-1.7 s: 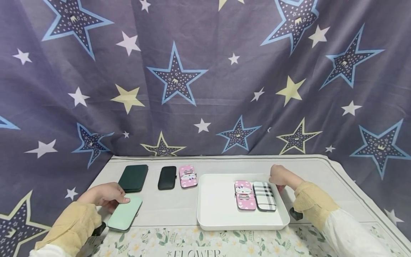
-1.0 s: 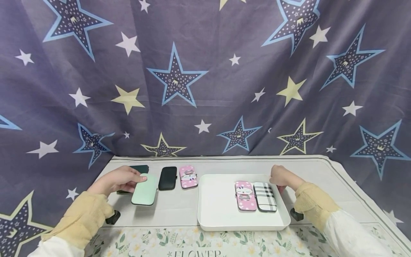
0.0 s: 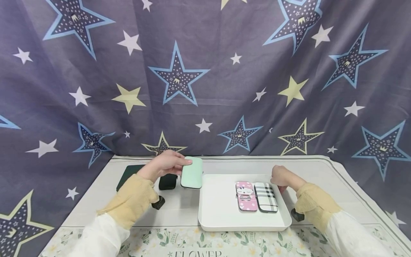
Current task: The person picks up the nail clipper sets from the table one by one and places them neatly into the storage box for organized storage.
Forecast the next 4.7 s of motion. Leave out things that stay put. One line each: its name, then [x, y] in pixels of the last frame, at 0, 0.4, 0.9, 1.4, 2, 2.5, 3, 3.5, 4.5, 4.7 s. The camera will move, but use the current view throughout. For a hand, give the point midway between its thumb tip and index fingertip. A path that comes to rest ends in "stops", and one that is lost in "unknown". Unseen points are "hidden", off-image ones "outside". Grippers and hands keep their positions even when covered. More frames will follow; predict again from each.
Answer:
mint green nail clipper case: [192, 173] [209, 180] [219, 186] [225, 194] stops
left hand: [186, 162] [200, 169] [210, 174] [216, 184] [216, 185] [214, 184] [212, 185] [208, 170] unknown

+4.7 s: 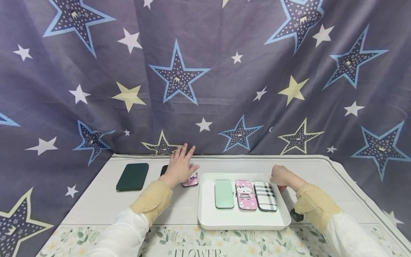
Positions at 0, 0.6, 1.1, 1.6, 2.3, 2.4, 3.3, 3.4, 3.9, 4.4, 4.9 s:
pink cartoon nail clipper case: [192, 179] [192, 179] [195, 180] [194, 179] [194, 177] [195, 176] [196, 174] [196, 174] [194, 172] [193, 166] [195, 158]
left hand: [192, 156] [192, 163] [191, 168] [188, 167] [188, 170] [188, 169] [187, 168] [187, 168] [183, 165] [182, 159] [188, 153]

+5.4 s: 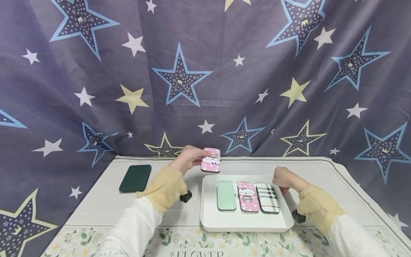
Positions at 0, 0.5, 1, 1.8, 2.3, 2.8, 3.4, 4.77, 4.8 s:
pink cartoon nail clipper case: [211, 160] [228, 164] [248, 173] [267, 192] stops
left hand: [204, 154] [220, 157] [239, 165] [256, 182] [257, 184] [258, 184] [255, 184] [249, 177] [249, 176]

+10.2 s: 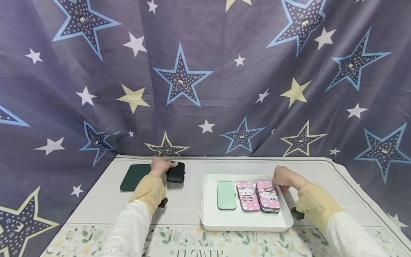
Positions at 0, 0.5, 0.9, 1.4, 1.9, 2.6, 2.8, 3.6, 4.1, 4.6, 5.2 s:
black nail clipper case: [176, 172] [179, 167] [186, 163] [205, 162] [224, 168] [244, 180] [246, 185] [248, 191] stops
left hand: [170, 161] [173, 156] [180, 153] [199, 150] [218, 154] [236, 168] [237, 173] [238, 180] stops

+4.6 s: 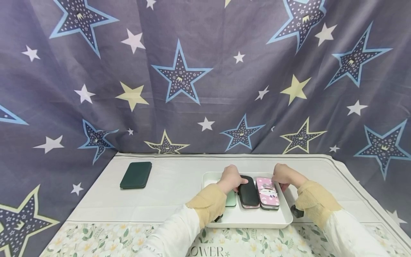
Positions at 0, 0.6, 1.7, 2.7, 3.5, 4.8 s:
left hand: [238, 179] [237, 179] [239, 177] [205, 160] [149, 153] [132, 169]

